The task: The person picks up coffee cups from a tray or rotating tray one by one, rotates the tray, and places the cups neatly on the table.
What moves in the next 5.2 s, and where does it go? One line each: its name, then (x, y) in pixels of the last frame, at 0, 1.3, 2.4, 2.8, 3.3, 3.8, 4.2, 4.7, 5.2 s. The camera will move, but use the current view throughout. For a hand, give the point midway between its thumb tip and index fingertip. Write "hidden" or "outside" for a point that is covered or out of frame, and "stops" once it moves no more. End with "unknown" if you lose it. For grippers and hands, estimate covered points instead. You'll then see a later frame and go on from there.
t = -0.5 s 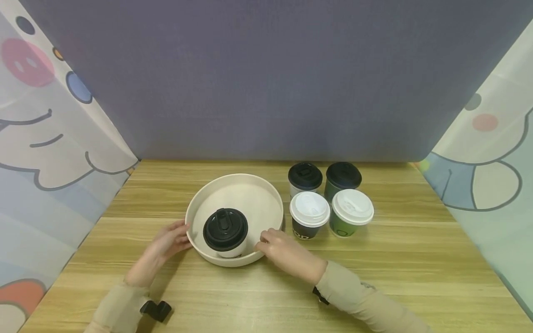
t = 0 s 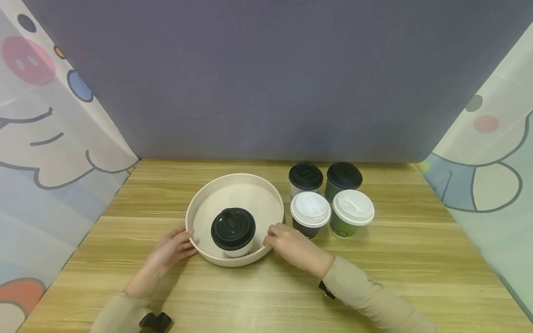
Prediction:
white coffee cup with black lid: (234, 233) (234, 233) (234, 233) (237, 233) (237, 233) (236, 232) (237, 231) (243, 226) (258, 223)
right hand: (269, 249) (268, 239) (241, 226) (229, 234) (221, 241) (220, 242) (221, 241) (229, 235) (245, 231)

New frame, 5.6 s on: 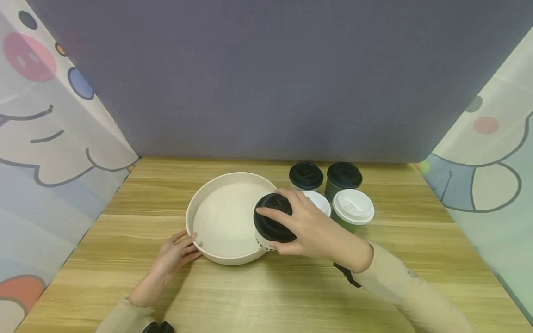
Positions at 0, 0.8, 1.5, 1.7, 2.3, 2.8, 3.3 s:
white coffee cup with black lid: (276, 222) (295, 239) (304, 251) (306, 252) stops
right hand: (264, 232) (286, 250) (294, 263) (296, 263) stops

